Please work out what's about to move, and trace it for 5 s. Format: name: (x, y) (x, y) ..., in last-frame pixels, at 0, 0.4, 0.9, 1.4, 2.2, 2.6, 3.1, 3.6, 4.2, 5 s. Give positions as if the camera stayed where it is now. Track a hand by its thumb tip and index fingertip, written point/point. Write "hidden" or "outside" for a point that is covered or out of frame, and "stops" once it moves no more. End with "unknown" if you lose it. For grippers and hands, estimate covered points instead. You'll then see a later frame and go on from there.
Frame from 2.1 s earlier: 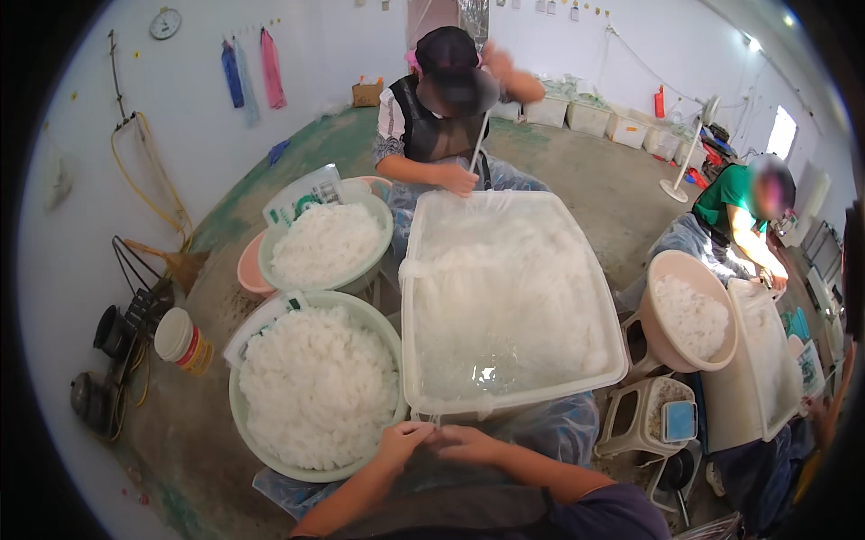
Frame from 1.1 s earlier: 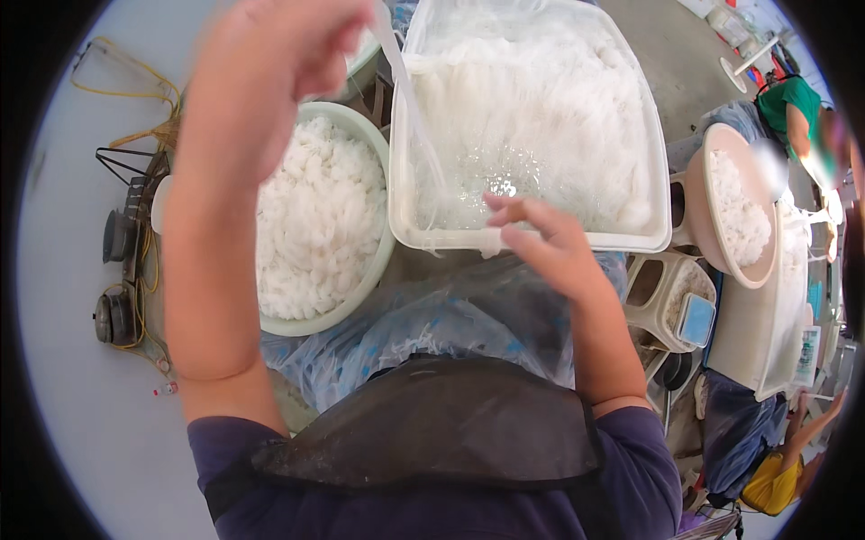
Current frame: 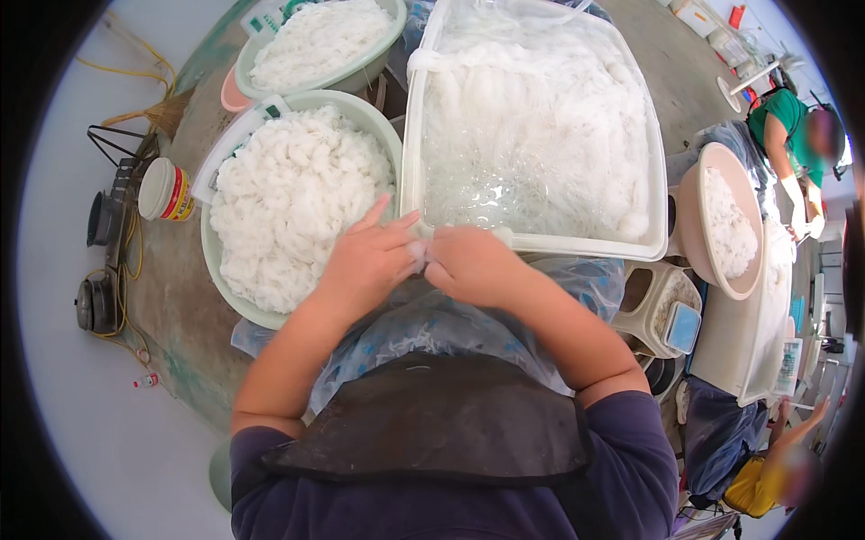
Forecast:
bundle of translucent white noodles: (503, 236) (503, 236) (503, 236) (503, 236) (503, 236) (503, 236) hidden hidden (496, 256) (490, 282)
left hand: (415, 262)/(422, 249) (388, 245)/(393, 236) (358, 207)/(355, 167) (419, 255)/(429, 268) (403, 228)/(412, 236) (409, 257)/(424, 248) (368, 227)/(383, 223) (349, 215)/(354, 189) (481, 279)/(483, 262) (468, 246)/(474, 254)
right hand: (432, 266)/(441, 262) (482, 256)/(473, 234) (483, 192)/(476, 194) (436, 296)/(431, 263) (439, 306)/(436, 313) (430, 277)/(425, 267) (456, 255)/(456, 236) (443, 217)/(440, 214) (495, 273)/(490, 270) (509, 277)/(504, 275)

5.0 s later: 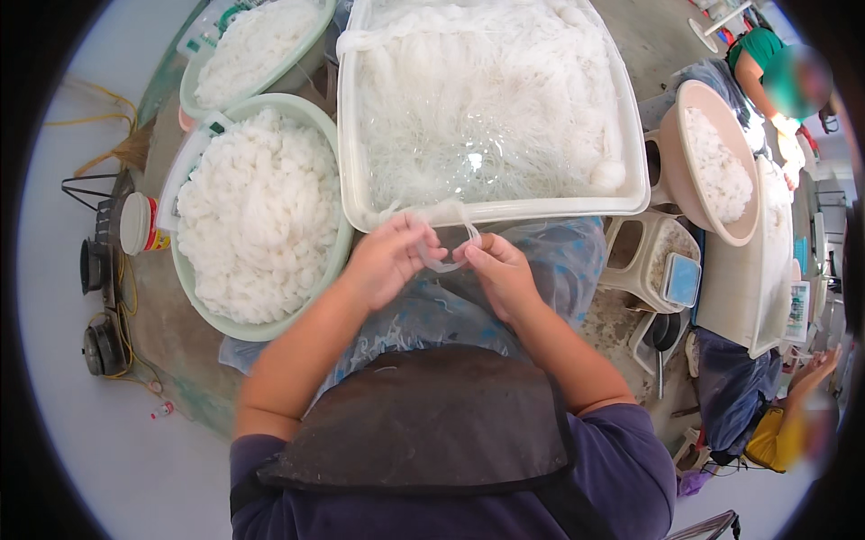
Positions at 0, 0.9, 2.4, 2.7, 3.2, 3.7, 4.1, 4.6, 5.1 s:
bundle of translucent white noodles: (441, 262) (365, 227) (313, 243) (318, 247) (326, 254) (328, 240) (311, 225) (343, 240) (340, 252)
left hand: (417, 225)/(424, 233) (309, 228)/(354, 243) (287, 223)/(306, 224) (407, 290)/(409, 253) (329, 237)/(348, 219) (275, 234)/(294, 225) (295, 206)/(315, 209) (355, 243)/(362, 203) (354, 260)/(358, 227)
right hand: (469, 250)/(465, 249) (391, 247)/(393, 247) (380, 273)/(383, 267) (380, 321)/(385, 318) (366, 273)/(361, 263) (396, 244)/(407, 231) (389, 252)/(395, 248) (396, 297)/(382, 281) (384, 257)/(385, 240)

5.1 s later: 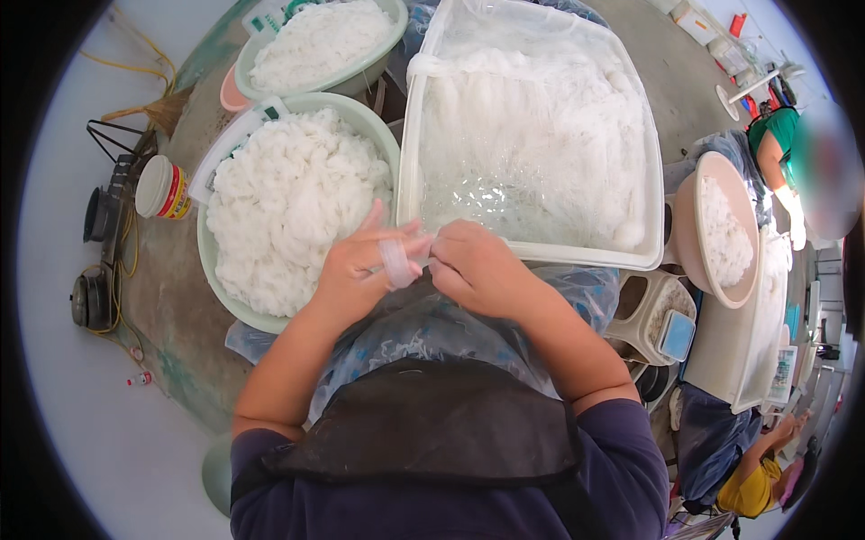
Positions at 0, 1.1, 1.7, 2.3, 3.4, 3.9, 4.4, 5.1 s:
bundle of translucent white noodles: (396, 263) (389, 233) (390, 232) (398, 252) (420, 268) (243, 124) (283, 115) (387, 238)
left hand: (415, 273)/(424, 244) (382, 218)/(413, 194) (401, 227)/(426, 194) (404, 258)/(413, 238) (442, 262)/(458, 221) unknown
right hand: (438, 276)/(440, 261) (421, 259)/(440, 227) (413, 245)/(419, 214) (425, 261)/(427, 252) (484, 237)/(444, 209) (437, 117)/(426, 112) unknown

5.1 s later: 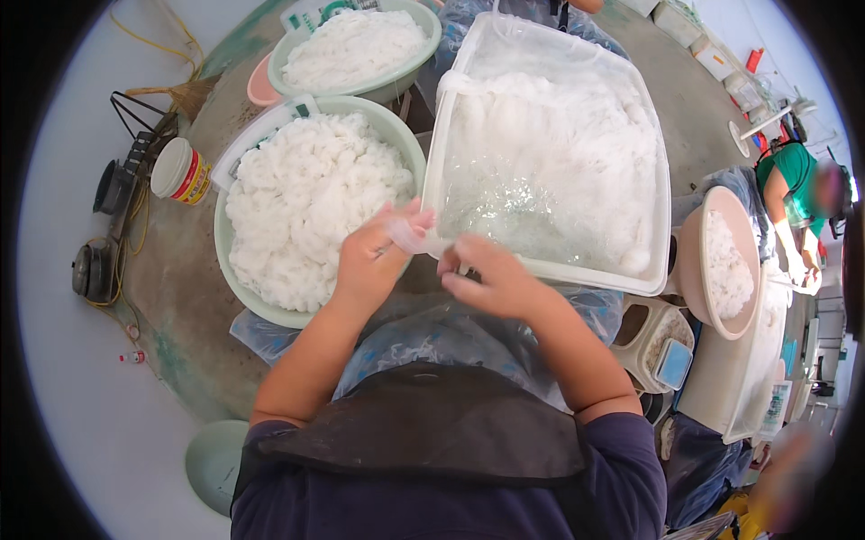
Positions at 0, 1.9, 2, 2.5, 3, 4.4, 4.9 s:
bundle of translucent white noodles: (409, 239) (404, 242) (429, 268) (427, 243) (480, 299) (407, 231) (453, 279)
left hand: (420, 236)/(429, 215) (435, 247)/(446, 226) (430, 270)/(437, 258) (399, 218)/(414, 222) (474, 294)/(497, 267) (397, 201)/(415, 208) (469, 281)/(488, 255)
right hand: (446, 290)/(444, 276) (439, 283)/(433, 288) (449, 274)/(452, 276) (460, 286)/(462, 275) (503, 289)/(494, 294) (459, 299)/(455, 297) (525, 261)/(510, 251)

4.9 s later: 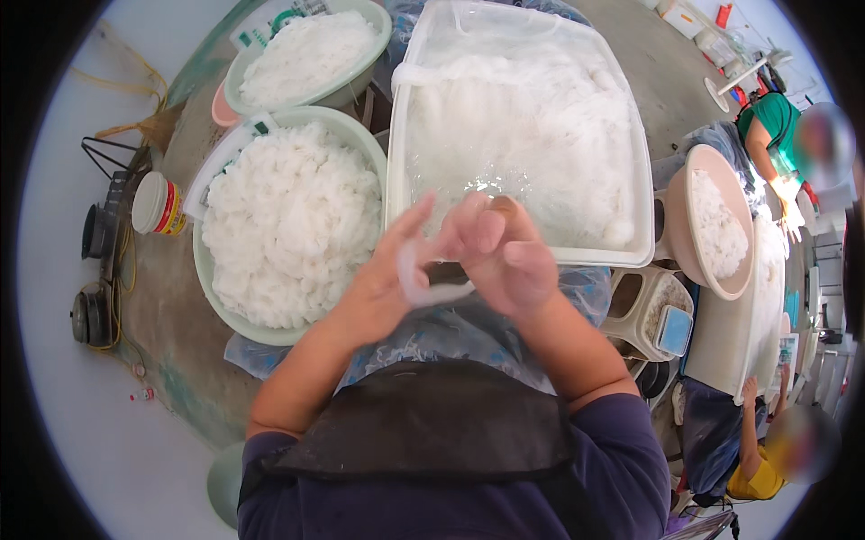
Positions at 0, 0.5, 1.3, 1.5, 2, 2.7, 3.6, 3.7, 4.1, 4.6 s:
bundle of translucent white noodles: (416, 285) (400, 272) (367, 235) (457, 258) (388, 273) (402, 270) (419, 273) (408, 257) (416, 264) (367, 246)
left hand: (436, 284)/(452, 254) (407, 272)/(416, 260) (355, 222)/(370, 225) (428, 267)/(429, 235) (410, 277)/(423, 258) (363, 250)/(378, 249) (418, 271)/(427, 253) (411, 257)/(430, 245) (409, 268)/(410, 260) (356, 225)/(373, 230)
right hand: (486, 258)/(470, 249) (427, 281)/(425, 276) (444, 276)/(450, 276) (453, 332)/(453, 329) (425, 283)/(420, 269) (440, 291)/(435, 267) (440, 288)/(427, 280) (427, 277)/(417, 265) (436, 284)/(436, 276) (443, 289)/(443, 289)

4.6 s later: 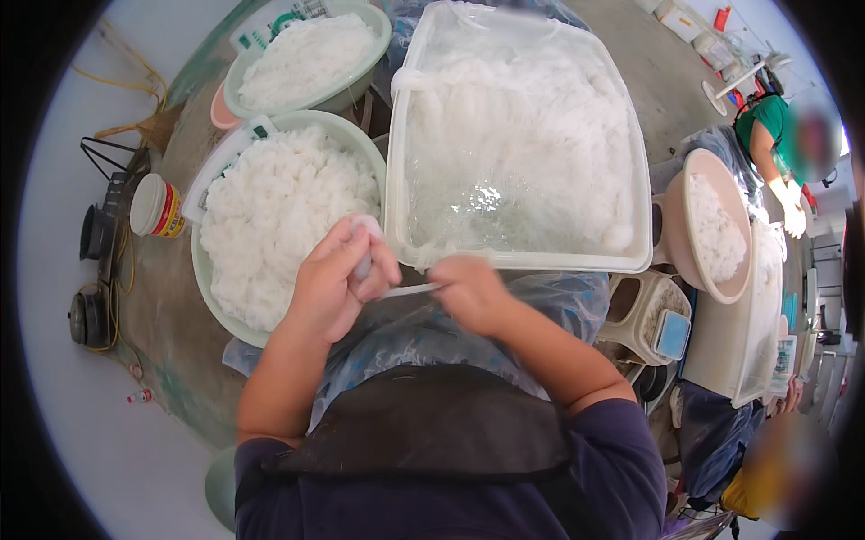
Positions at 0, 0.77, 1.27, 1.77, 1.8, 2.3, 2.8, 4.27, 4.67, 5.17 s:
bundle of translucent white noodles: (366, 252) (379, 274) (383, 268) (365, 254) (435, 255) (388, 272) (406, 264) (222, 113) (249, 269) (363, 226)
left hand: (356, 232)/(373, 237) (402, 275)/(413, 255) (362, 257)/(375, 247) (360, 231)/(374, 231) (372, 232)/(381, 227) (395, 274)/(404, 247) (404, 267)/(405, 261) unknown
right hand: (442, 295)/(442, 295) (412, 290)/(408, 278) (447, 279)/(449, 265) (449, 286)/(448, 286) (444, 296)/(444, 296) (423, 301)/(409, 282) (427, 281)/(435, 273) (442, 133)/(434, 128) (509, 55)/(491, 59) (501, 166)/(504, 164)

